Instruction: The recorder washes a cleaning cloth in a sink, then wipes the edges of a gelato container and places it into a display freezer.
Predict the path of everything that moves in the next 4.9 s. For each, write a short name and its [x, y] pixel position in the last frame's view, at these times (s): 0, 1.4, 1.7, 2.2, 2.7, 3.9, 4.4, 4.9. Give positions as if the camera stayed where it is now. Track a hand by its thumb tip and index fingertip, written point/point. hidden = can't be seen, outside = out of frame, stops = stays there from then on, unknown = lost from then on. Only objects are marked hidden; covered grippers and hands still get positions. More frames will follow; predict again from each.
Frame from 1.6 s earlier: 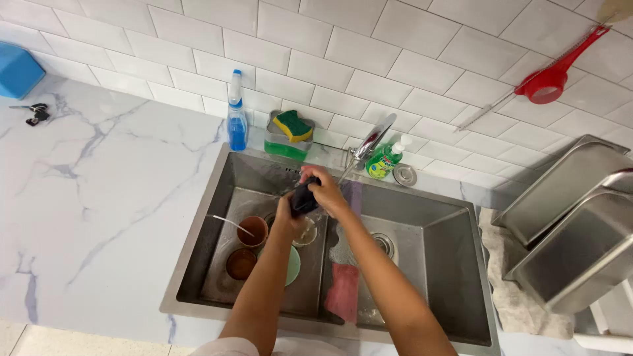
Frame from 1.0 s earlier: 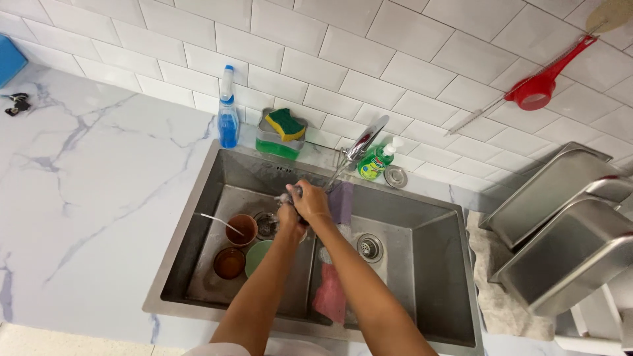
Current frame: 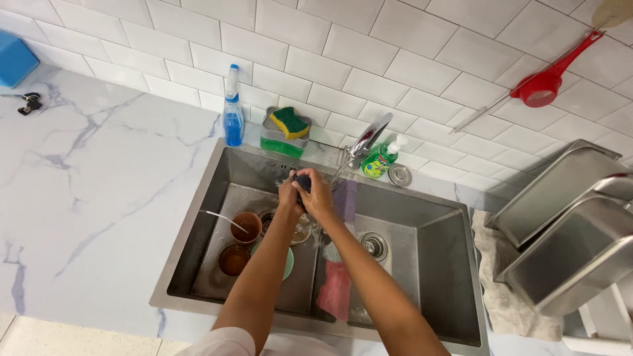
dark navy cleaning cloth: [302, 187] [303, 207] [301, 200] [303, 193] [299, 213] [306, 203] [295, 191] [301, 207]
left hand: [290, 171]/[301, 177] [286, 185]/[295, 188] [285, 188]/[280, 194] [297, 180]/[298, 187] [303, 193]/[296, 192] [299, 197]/[315, 212] [281, 185]/[287, 190] [284, 186]/[280, 193]
right hand: [291, 182]/[299, 173] [297, 190]/[304, 187] [299, 183]/[309, 189] [292, 188]/[307, 182] [305, 176]/[316, 191] [305, 184]/[300, 180] [289, 192]/[306, 188] [330, 181]/[321, 197]

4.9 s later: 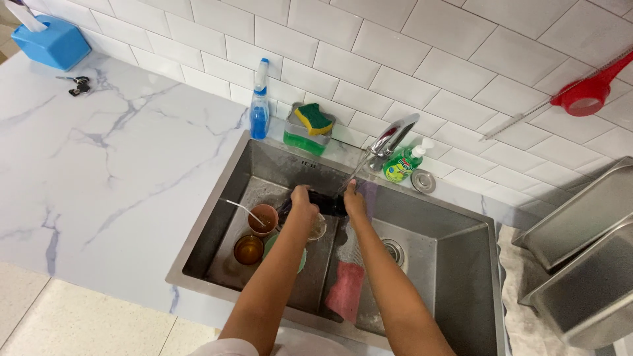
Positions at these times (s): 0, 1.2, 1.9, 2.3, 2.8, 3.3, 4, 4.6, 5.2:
dark navy cleaning cloth: [323, 204] [327, 191] [316, 200] [314, 195] [317, 198] [320, 192] [311, 199] [309, 202] [314, 197]
left hand: [308, 182]/[304, 189] [308, 172]/[308, 170] [297, 189]/[306, 200] [304, 176]/[296, 166] [297, 178]/[311, 182] [309, 172]/[308, 166] [304, 173]/[295, 188] [334, 166]/[335, 167] [286, 138]/[289, 142]
right hand: [355, 179]/[344, 196] [312, 193]/[322, 185] [328, 176]/[313, 176] [307, 204]/[307, 184] [327, 175]/[332, 182] [315, 175]/[316, 167] [317, 176]/[321, 185] [316, 197]/[327, 170] [323, 173]/[329, 166]

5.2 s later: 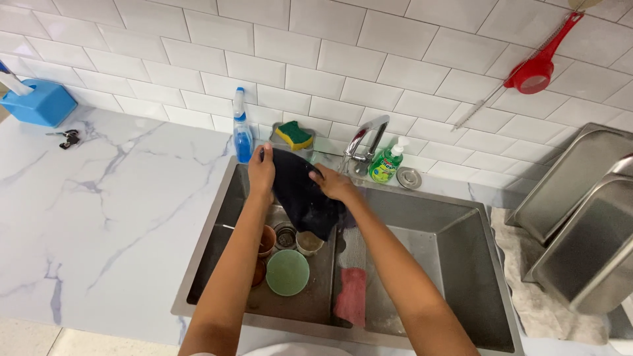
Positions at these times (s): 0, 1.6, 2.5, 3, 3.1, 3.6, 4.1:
dark navy cleaning cloth: [303, 195] [310, 210] [311, 182] [309, 201] [308, 201] [311, 193] [303, 209]
left hand: [268, 144]/[272, 148] [309, 202]/[305, 200] [297, 171]/[303, 170] [295, 187]/[293, 193] [294, 191]/[290, 196] [291, 181]/[302, 188] [274, 197]/[281, 196]
right hand: [308, 172]/[314, 167] [305, 191]/[314, 199] [299, 178]/[312, 170] [308, 175]/[310, 178] [306, 182]/[305, 180] [304, 184]/[309, 181] [317, 181]/[324, 193]

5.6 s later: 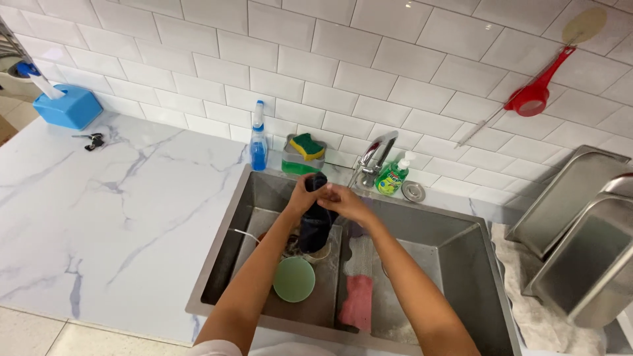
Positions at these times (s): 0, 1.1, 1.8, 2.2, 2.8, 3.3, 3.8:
dark navy cleaning cloth: [315, 220] [309, 203] [315, 219] [329, 227] [324, 206] [318, 210] [311, 211]
left hand: [329, 181]/[310, 174] [296, 168]/[282, 165] [311, 212]/[298, 207] [331, 195]/[328, 192] [309, 196]/[318, 200] [293, 202]/[305, 210] [317, 197]/[306, 208]
right hand: [317, 199]/[323, 194] [326, 180]/[338, 180] [320, 189]/[323, 191] [328, 185]/[332, 192] [309, 205]/[310, 188] [311, 199]/[321, 207] [322, 224]/[316, 201]

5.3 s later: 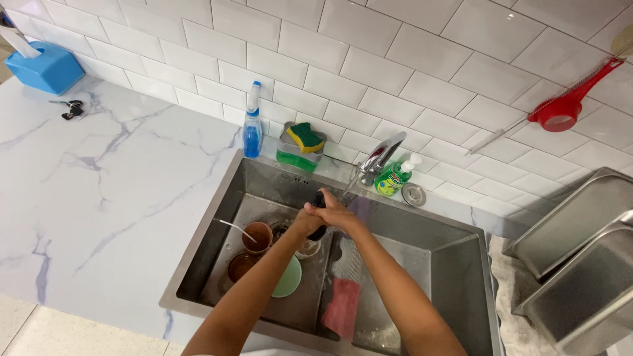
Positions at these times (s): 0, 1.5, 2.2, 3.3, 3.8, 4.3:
dark navy cleaning cloth: [318, 216] [309, 225] [323, 210] [314, 214] [322, 202] [335, 212]
left hand: [332, 222]/[323, 216] [324, 232]/[322, 225] [318, 212]/[317, 194] [326, 221]/[321, 221] [318, 203]/[314, 200] [327, 206]/[326, 206]
right hand: [302, 203]/[315, 192] [310, 212]/[303, 204] [319, 216]/[329, 209] [323, 200]/[319, 196] [324, 211]/[327, 208] [334, 218]/[335, 220]

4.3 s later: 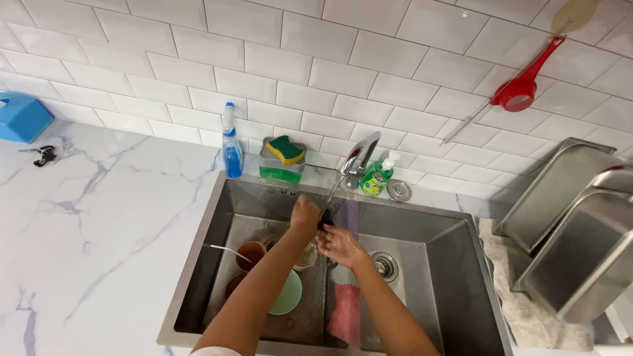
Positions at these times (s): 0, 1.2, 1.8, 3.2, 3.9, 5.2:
dark navy cleaning cloth: [324, 219] [318, 232] [303, 221] [308, 235] [298, 234] [307, 245]
left hand: [316, 214]/[315, 214] [322, 239]/[317, 237] [311, 218]/[311, 220] [318, 241]/[306, 237] [311, 252]/[309, 228] [303, 238]/[323, 236]
right hand: [323, 225]/[325, 227] [313, 199]/[317, 210] [312, 216]/[310, 215] [298, 218]/[300, 221] [332, 217]/[330, 219] [330, 215]/[308, 196]

